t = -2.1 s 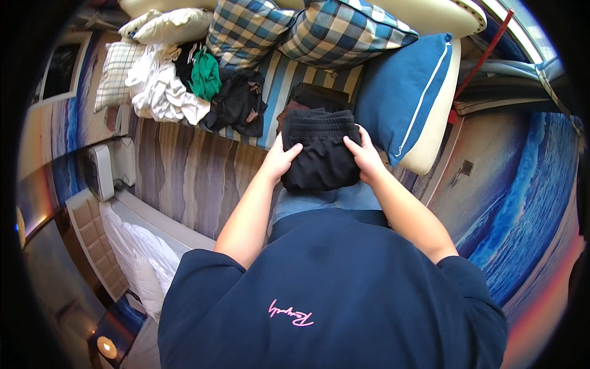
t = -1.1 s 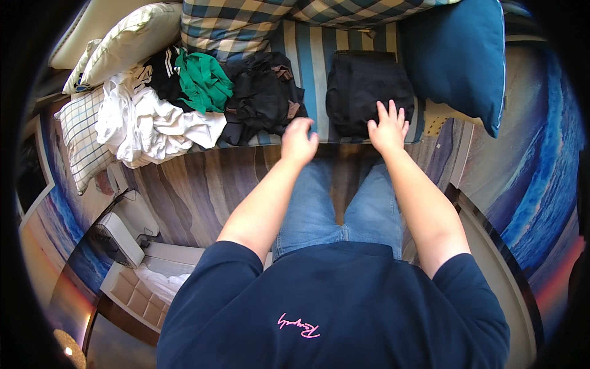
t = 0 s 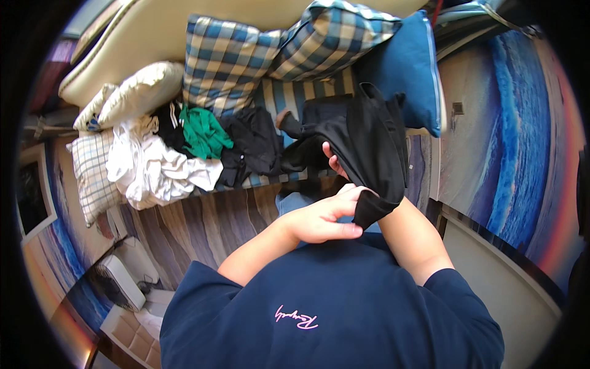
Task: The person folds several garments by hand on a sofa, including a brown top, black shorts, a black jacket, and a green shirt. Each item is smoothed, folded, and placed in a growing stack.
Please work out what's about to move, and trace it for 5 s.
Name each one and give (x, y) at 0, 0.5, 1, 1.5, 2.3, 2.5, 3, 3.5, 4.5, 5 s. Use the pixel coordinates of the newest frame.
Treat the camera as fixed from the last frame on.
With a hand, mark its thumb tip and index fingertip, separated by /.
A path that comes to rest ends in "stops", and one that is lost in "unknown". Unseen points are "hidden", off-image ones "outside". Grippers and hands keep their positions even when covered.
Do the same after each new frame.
black printed T-shirt with brown trim: (373, 152) (451, 121) (471, 89) (439, 80) (414, 88) (424, 84) (416, 83) (435, 94) (444, 93) (458, 89)
left hand: (359, 235)/(373, 225) (387, 82)/(407, 88) (458, 50)/(457, 41) (427, 107)/(426, 106) (379, 76)/(377, 73) (414, 79)/(409, 61) (420, 22)/(432, 27) (325, 42)/(339, 34) (416, 65)/(414, 52) (450, 109)/(453, 94)
right hand: (356, 132)/(334, 133) (454, 119)/(448, 128) (489, 103)/(469, 90) (440, 121)/(432, 109) (429, 107)/(424, 103) (438, 110)/(428, 109) (419, 77)/(409, 78) (478, 101)/(472, 91) (460, 81)/(454, 72) (452, 90)/(445, 81)

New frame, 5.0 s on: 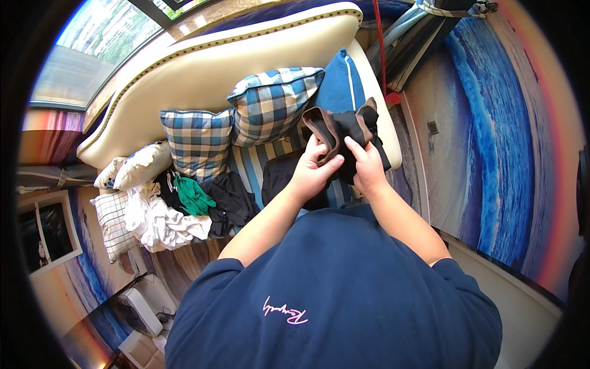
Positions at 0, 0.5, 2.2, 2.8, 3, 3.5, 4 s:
black printed T-shirt with brown trim: (347, 138) (346, 137) (371, 166) (382, 140) (392, 136) (377, 150) (385, 152)
left hand: (341, 161)/(344, 144) (339, 168)/(341, 162) (341, 125)/(319, 115) (319, 136)/(315, 130) (334, 142)/(325, 129) (300, 182)/(307, 170) (328, 157)/(329, 149)
right hand: (347, 139)/(343, 129) (348, 158)/(345, 141) (420, 183)/(423, 175) (447, 126)/(446, 112) (463, 109)/(461, 105) (465, 126)/(464, 127) (467, 126)/(465, 127)

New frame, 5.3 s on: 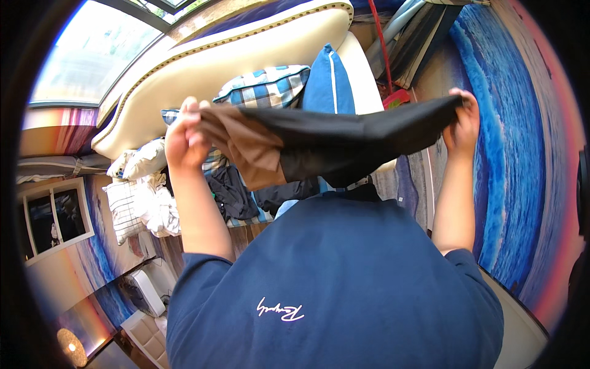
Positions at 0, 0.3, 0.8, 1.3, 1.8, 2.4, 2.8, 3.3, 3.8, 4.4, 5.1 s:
black printed T-shirt with brown trim: (332, 140) (347, 105) (338, 117) (333, 126) (335, 122) (331, 114) (334, 118) (338, 119) (337, 143) (340, 153) (351, 159)
left hand: (200, 112)/(195, 107) (262, 67)/(263, 66) (337, 160)/(338, 156) (313, 164)/(307, 154) (316, 105)/(316, 96) (303, 54)/(297, 57) (317, 65)/(314, 62) (335, 104)/(327, 83) (340, 182)/(340, 181) (326, 164)/(344, 157) (340, 198)/(341, 185)
right hand: (457, 100)/(459, 90) (408, 92)/(409, 92) (357, 162)/(360, 168) (356, 161)/(359, 157) (355, 123)/(353, 105) (373, 79)/(375, 74) (355, 99)/(360, 90) (343, 133)/(350, 119) (364, 164)/(361, 167) (371, 158)/(357, 156) (383, 171)/(365, 167)

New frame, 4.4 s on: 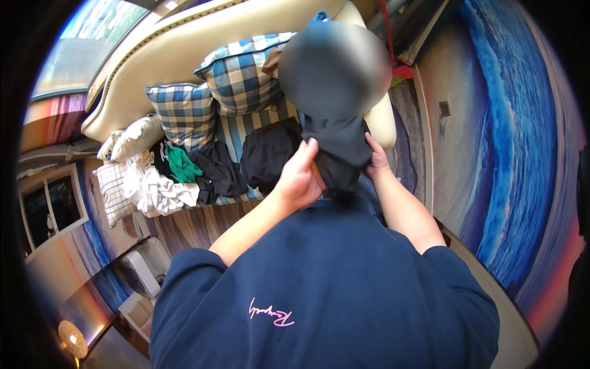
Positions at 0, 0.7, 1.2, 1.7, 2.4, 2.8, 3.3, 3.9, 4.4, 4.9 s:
black printed T-shirt with brown trim: (332, 127) (344, 134) (331, 104) (328, 101) (326, 98) (324, 93) (319, 88) (312, 85) (314, 84) (326, 98)
left hand: (312, 139)/(335, 132) (330, 177)/(333, 162) (295, 127)/(280, 112) (317, 121)/(321, 114) (308, 113)/(311, 110) (316, 114)/(311, 108) (318, 106)/(317, 96) (336, 122)/(345, 111) (331, 119)/(330, 111) (304, 94)/(294, 71)
right hand: (367, 134)/(353, 132) (380, 148)/(360, 143) (363, 119)/(351, 105) (350, 133)/(343, 111) (361, 147)/(360, 136) (366, 121)/(373, 123) (351, 118)/(360, 122) (354, 113)/(360, 102) (355, 125)/(359, 119) (390, 100)/(387, 102)

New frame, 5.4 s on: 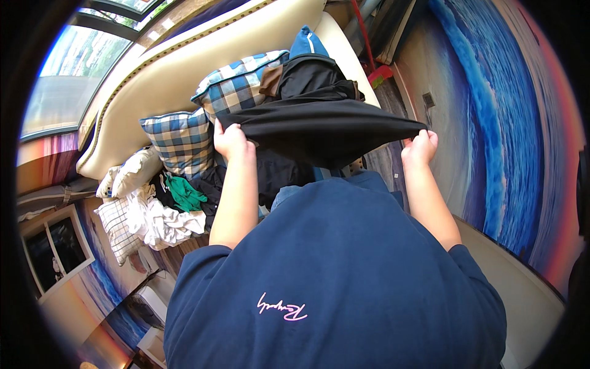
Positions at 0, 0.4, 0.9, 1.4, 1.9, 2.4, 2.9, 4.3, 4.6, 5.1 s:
black printed T-shirt with brown trim: (318, 115) (318, 119) (322, 122) (326, 118) (326, 117) (320, 123) (339, 121) (323, 117) (326, 126) (331, 111)
left hand: (238, 124)/(220, 113) (250, 124)/(246, 118) (266, 145)/(261, 134) (301, 146)/(285, 139) (291, 155)/(286, 147) (246, 145)/(242, 137) (344, 104)/(344, 95) (328, 109)/(327, 95) (336, 109)/(323, 103) (320, 109)/(321, 97)
right hand: (421, 127)/(424, 128) (411, 138)/(398, 133) (418, 151)/(417, 149) (408, 150)/(398, 151) (410, 140)/(396, 142) (413, 142)/(411, 141) (358, 114)/(363, 108) (335, 109)/(335, 93) (336, 108)/(335, 105) (349, 99)/(347, 97)

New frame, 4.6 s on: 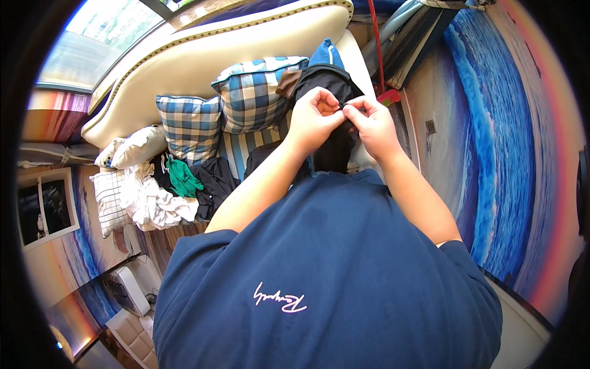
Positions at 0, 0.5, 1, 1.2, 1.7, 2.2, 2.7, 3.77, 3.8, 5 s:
black printed T-shirt with brown trim: (334, 125) (340, 112) (338, 116) (340, 114) (340, 119) (334, 118) (339, 136) (328, 110) (328, 110) (330, 124)
left hand: (345, 110)/(334, 104) (330, 111)/(332, 100) (305, 128)/(295, 141) (321, 118)/(333, 122) (322, 141)/(321, 132) (313, 165)/(296, 144) (308, 191)/(305, 182) (313, 130)/(297, 134) (314, 131)/(302, 134) (348, 139)/(340, 114)
right hand: (345, 109)/(344, 107) (357, 102)/(356, 100) (386, 94)/(384, 92) (381, 100)/(379, 97) (389, 96)/(387, 94) (390, 119)/(387, 114) (397, 173)/(399, 173) (363, 131)/(372, 144) (364, 131)/(367, 144) (363, 135)/(349, 135)

